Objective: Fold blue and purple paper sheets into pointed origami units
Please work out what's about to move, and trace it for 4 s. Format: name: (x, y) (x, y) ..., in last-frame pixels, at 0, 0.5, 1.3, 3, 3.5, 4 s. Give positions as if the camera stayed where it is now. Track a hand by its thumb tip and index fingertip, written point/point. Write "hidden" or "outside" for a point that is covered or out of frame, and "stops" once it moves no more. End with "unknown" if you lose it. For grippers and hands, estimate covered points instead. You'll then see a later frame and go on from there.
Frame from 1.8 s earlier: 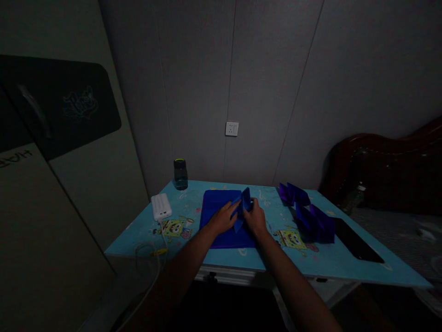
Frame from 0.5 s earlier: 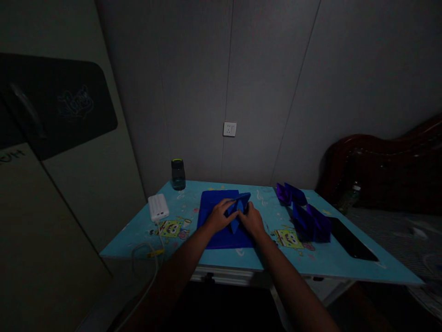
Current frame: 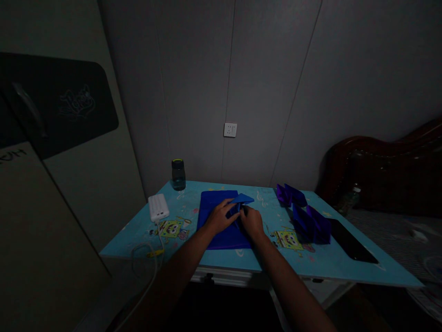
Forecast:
light blue origami paper: (240, 204) (238, 203) (242, 207) (235, 202) (236, 203) (230, 199)
left hand: (238, 214)/(239, 203) (235, 209)/(233, 199) (234, 214)/(241, 205) (221, 200)/(222, 195) (221, 197)/(221, 195) (207, 187)/(208, 186)
right hand: (241, 209)/(240, 211) (243, 209)/(241, 214) (242, 211)/(240, 212) (248, 201)/(245, 206) unknown

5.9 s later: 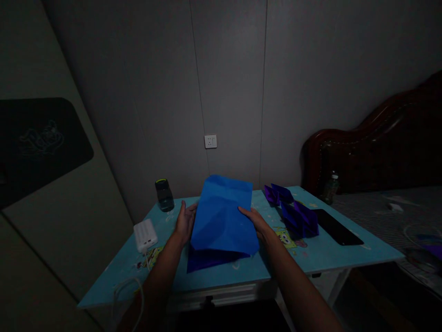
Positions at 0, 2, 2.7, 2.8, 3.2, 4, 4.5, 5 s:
light blue origami paper: (224, 217) (210, 215) (214, 231) (211, 230) (213, 230) (217, 229) (218, 226) (215, 221)
left hand: (185, 199)/(202, 205) (196, 221)/(197, 223) (200, 245)/(197, 242) (199, 246)/(195, 243) (201, 221)/(197, 218) (199, 217)/(197, 211) (201, 219)/(203, 215) (239, 253)/(240, 231)
right hand: (239, 208)/(236, 207) (232, 219)/(231, 206) (241, 243)/(238, 237) (240, 246)/(238, 239) (229, 221)/(231, 217) (231, 224)/(232, 217) (231, 223)/(233, 222) (267, 208)/(268, 205)

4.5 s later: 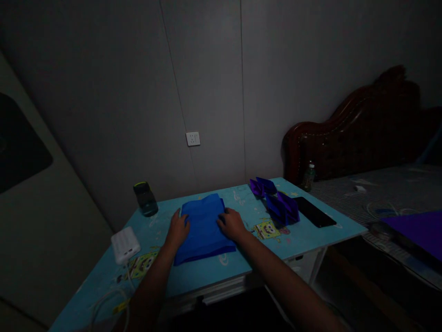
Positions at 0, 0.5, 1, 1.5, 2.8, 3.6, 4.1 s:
light blue origami paper: (204, 226) (203, 243) stops
purple origami paper: (256, 188) (256, 188) (255, 187) (238, 193) (205, 205) (212, 214) (217, 216)
left hand: (188, 220)/(189, 216) (227, 250)/(227, 227) (225, 250)/(226, 236) (216, 237)/(218, 240) (204, 207)/(205, 202) (208, 213)/(209, 207) (214, 216)/(214, 206)
right hand: (218, 220)/(221, 219) (252, 201)/(253, 199) (255, 199)/(254, 199) (239, 209)/(238, 207) (214, 229)/(206, 223) (220, 214)/(218, 211) (219, 217)/(221, 213)

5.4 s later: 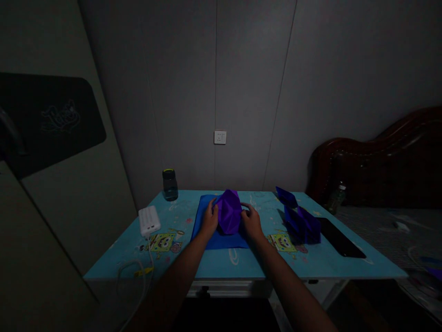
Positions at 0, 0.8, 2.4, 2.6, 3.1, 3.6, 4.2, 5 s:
purple origami paper: (229, 212) (231, 213) (230, 210) (231, 209) (225, 205) (224, 204) (216, 200) (235, 196)
left hand: (217, 204)/(216, 198) (223, 207)/(222, 203) (215, 207)/(218, 202) (219, 207)/(220, 205) (210, 201)/(212, 199) (205, 198)/(205, 197) (201, 198)/(201, 197) (211, 202)/(210, 199)
right hand: (243, 211)/(240, 205) (240, 208)/(236, 210) (242, 207)/(239, 206) (244, 208)/(242, 204) (242, 212)/(241, 208) (252, 202)/(249, 199) (242, 211)/(241, 206) (272, 201)/(275, 199)

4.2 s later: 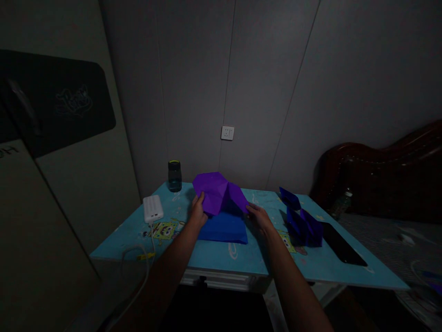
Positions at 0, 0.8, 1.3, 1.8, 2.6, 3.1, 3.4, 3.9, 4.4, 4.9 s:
purple origami paper: (219, 195) (239, 193) (235, 186) (230, 198) (225, 197) (236, 205) (234, 214) (228, 222) (225, 203) (223, 210)
left hand: (204, 191)/(205, 190) (214, 196)/(213, 193) (214, 195)/(212, 191) (212, 195)/(214, 195) (208, 195)/(212, 195) (220, 208)/(221, 214) (199, 188)/(216, 201) (204, 182)/(205, 189) (199, 177)/(199, 177) (208, 207)/(209, 190)
right hand: (244, 208)/(243, 203) (275, 201)/(278, 199) (238, 206)/(237, 209) (248, 201)/(248, 198) (240, 206)/(242, 200) (256, 200)/(249, 204) (247, 203)/(243, 203) (242, 205)/(239, 204) (239, 206)/(237, 207) (237, 214)/(235, 211)

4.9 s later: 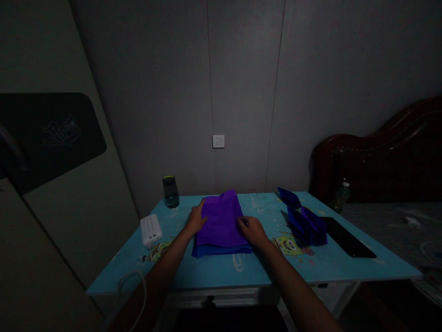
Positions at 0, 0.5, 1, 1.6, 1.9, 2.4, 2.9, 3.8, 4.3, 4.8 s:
purple origami paper: (221, 221) (228, 224) (230, 225) (222, 226) (217, 224) stops
dark blue origami boat: (298, 226) (298, 226) (298, 226) (298, 226) (298, 226) (298, 226) (295, 219) (231, 215) (230, 219) (224, 219)
left hand: (207, 219)/(207, 201) (211, 222)/(208, 215) (214, 225)/(210, 218) (215, 228)/(210, 221) (221, 229)/(217, 219) (222, 232)/(219, 222) (223, 231)/(219, 222) (223, 225)/(223, 211) (222, 224)/(225, 217) (218, 223)/(220, 213)
right hand: (237, 222)/(236, 218) (241, 220)/(243, 224) (241, 224)/(242, 216) (241, 225)/(239, 220) (241, 225)/(239, 220) (242, 225)/(240, 220) (300, 225)/(303, 226) (240, 213)/(235, 208) (226, 225)/(229, 208) (230, 220)/(229, 209)

